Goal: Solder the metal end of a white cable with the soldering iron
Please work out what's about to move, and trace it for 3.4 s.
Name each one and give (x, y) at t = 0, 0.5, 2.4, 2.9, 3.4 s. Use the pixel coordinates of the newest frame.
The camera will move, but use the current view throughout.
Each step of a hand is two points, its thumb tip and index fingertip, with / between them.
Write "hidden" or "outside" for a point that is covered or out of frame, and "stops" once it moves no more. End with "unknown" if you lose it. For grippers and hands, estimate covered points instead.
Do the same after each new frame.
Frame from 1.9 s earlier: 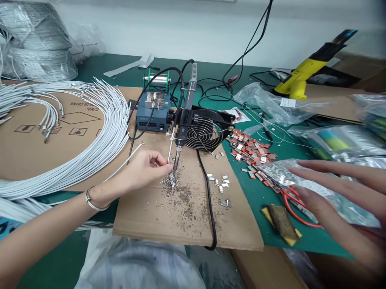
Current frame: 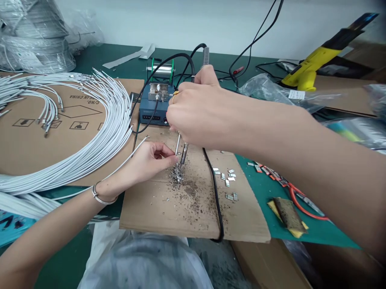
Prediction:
right hand: (190, 122)/(192, 123) (182, 119)/(190, 119) (181, 119)/(191, 123) unknown

